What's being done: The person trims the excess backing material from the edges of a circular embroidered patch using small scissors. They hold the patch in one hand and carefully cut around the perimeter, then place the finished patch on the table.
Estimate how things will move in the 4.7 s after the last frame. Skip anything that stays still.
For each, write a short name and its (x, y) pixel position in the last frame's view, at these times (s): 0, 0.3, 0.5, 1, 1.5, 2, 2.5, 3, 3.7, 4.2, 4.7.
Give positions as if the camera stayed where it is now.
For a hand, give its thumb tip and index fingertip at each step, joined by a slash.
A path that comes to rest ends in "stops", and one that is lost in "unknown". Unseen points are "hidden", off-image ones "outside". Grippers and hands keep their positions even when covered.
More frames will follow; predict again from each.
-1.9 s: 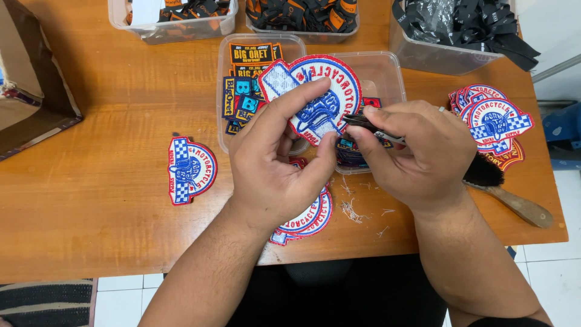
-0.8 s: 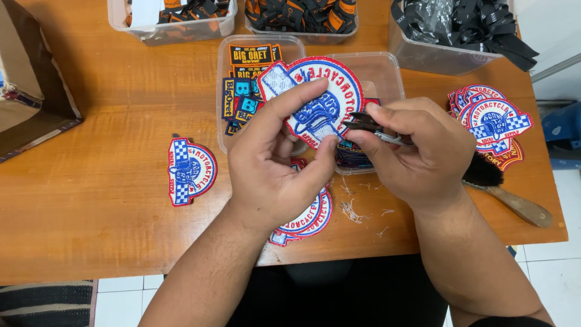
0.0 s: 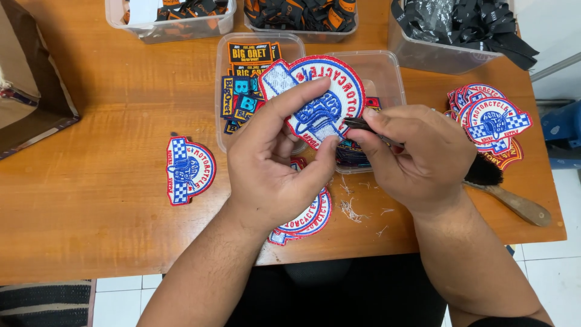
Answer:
round red, white and blue motorcycle patch: (319, 100) (318, 100) (314, 97) (315, 98) (315, 98) (316, 98) (315, 98) (312, 97) (310, 91) (317, 87) (322, 86)
left hand: (335, 137)/(323, 86) (336, 136)/(323, 86) (331, 135)/(318, 84) (332, 132)/(320, 85) (333, 133)/(320, 84) (334, 134)/(321, 86) (333, 134)/(320, 85) (330, 134)/(314, 82) (319, 126)/(310, 88) (320, 121)/(308, 81) (324, 126)/(316, 90)

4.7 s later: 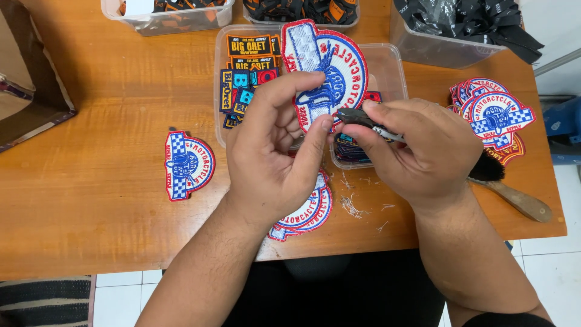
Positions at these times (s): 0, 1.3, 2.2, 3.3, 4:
round red, white and blue motorcycle patch: (323, 78) (322, 77) (328, 82) (333, 93) (330, 90)
left hand: (324, 119)/(317, 83) (325, 120)/(311, 70) (327, 121)/(323, 69) (330, 128)/(329, 76) (332, 127)/(325, 74)
right hand: (348, 127)/(372, 107) (352, 123)/(378, 103) (348, 128)/(369, 115) (348, 132)/(368, 119) (350, 128)/(369, 122)

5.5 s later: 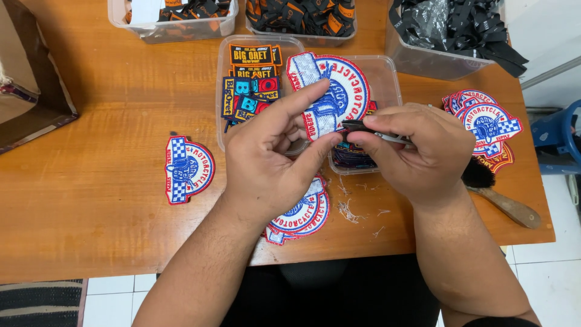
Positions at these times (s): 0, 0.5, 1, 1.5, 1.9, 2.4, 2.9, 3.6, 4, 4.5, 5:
round red, white and blue motorcycle patch: (329, 95) (323, 89) (319, 96) (320, 95) (317, 93) (319, 95) (322, 97) (320, 93) stops
small black thread snips: (372, 131) (372, 128) (372, 132) (380, 133) (382, 130) (380, 132) (383, 133) (386, 127) (379, 130) stops
left hand: (338, 134)/(323, 87) (335, 132)/(318, 85) (334, 131)/(317, 106) (336, 140)/(318, 108) (331, 133)/(321, 115) (333, 134)/(323, 118) (336, 137)/(326, 119) (333, 133)/(325, 115) stops
right hand: (349, 136)/(372, 123) (349, 132)/(375, 121) (351, 135)/(376, 125) (357, 135)/(384, 125) (358, 133)/(385, 125) (356, 132)/(384, 126) (358, 133)/(383, 128) (361, 126)/(386, 119) (356, 130)/(382, 122) (357, 132)/(382, 123) (356, 131)/(377, 122)

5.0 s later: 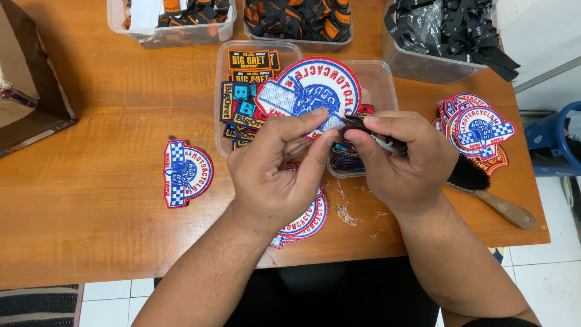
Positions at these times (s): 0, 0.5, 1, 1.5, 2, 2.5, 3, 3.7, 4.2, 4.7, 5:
round red, white and blue motorcycle patch: (314, 98) (313, 96) (318, 100) (317, 96) (318, 95) (319, 95) (319, 95) (334, 100) (354, 109) (355, 122) (350, 129)
small black thread snips: (375, 134) (376, 134) (378, 133) (386, 127) (383, 129) (381, 129) (382, 131) (379, 158) (410, 140) stops
left hand: (330, 136)/(319, 118) (329, 136)/(317, 117) (332, 137)/(323, 121) (328, 136)/(319, 120) (330, 136)/(320, 118) (329, 134)/(321, 119) (329, 136)/(322, 119) (335, 137)/(326, 96) (340, 147)/(323, 89) (340, 151)/(317, 75) (335, 143)/(337, 118)
right hand: (352, 133)/(373, 125) (353, 134)/(376, 124) (354, 132)/(376, 123) (365, 132)/(394, 107) (358, 129)/(382, 115) (357, 127)/(381, 116) (358, 132)/(384, 117) (349, 139)/(356, 123) (382, 120)/(386, 115) (381, 125)/(384, 115) (379, 124)/(382, 121)

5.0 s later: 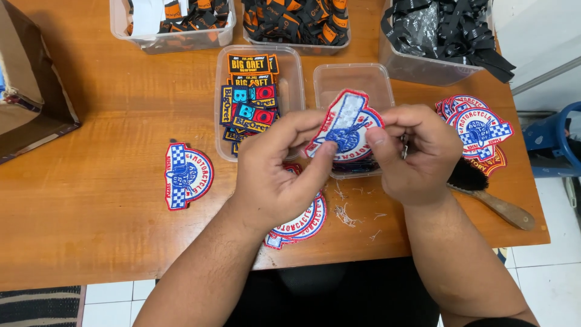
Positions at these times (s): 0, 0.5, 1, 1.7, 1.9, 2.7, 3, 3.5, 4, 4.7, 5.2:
round red, white and blue motorcycle patch: (346, 132) (347, 109) (352, 117) (350, 113) (351, 113) (349, 113) (352, 115) (352, 115) (347, 111) (351, 114) (353, 116)
small black thread snips: (404, 145) (372, 137) (367, 136) (363, 137) (363, 137) (361, 136) (363, 139) (364, 136) (363, 132) (357, 135) (357, 136)
left hand: (331, 145)/(333, 121) (324, 134)/(327, 110) (330, 141)/(326, 131) (327, 137)/(320, 136) (327, 137)/(320, 138) (326, 138)/(321, 142) (327, 140)/(322, 144) (326, 141)/(320, 145) (319, 134)/(315, 140) (324, 139)/(319, 144) (327, 140)/(324, 150)
right hand: (375, 126)/(378, 123) (353, 136)/(377, 116) (351, 132)/(366, 113) (349, 135)/(363, 115) (349, 136)/(362, 114) (347, 136)/(361, 114) (352, 140)/(364, 117) (352, 139)/(366, 115) (353, 134)/(366, 110) (351, 141)/(360, 123) (353, 140)/(356, 128)

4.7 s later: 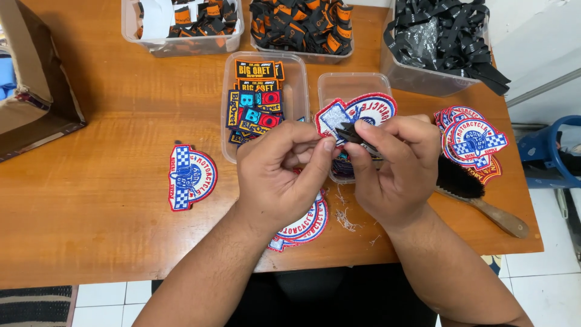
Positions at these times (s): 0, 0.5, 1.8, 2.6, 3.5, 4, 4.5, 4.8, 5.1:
round red, white and blue motorcycle patch: (355, 118) (357, 120) (355, 116) (355, 116) (356, 117) (357, 118) (357, 118) (329, 143) (318, 146)
small black thread snips: (360, 139) (360, 140) (351, 141) (347, 141) (346, 141) (346, 140) (345, 141) (353, 135) (350, 131)
left hand: (329, 141)/(323, 146) (332, 143)/(328, 152) (327, 140)/(325, 147) (326, 143)/(328, 145) (326, 142)/(333, 132) (327, 142)/(334, 132) (325, 141)/(331, 134) (314, 134)/(325, 122) (308, 128)/(323, 118)
right hand: (354, 145)/(363, 127) (356, 144)/(359, 132) (350, 147)/(355, 132) (347, 148)/(351, 134) (350, 149)/(351, 134) (351, 147)/(351, 135) (351, 148)/(354, 135) (358, 143)/(361, 129) (356, 142)/(358, 125)

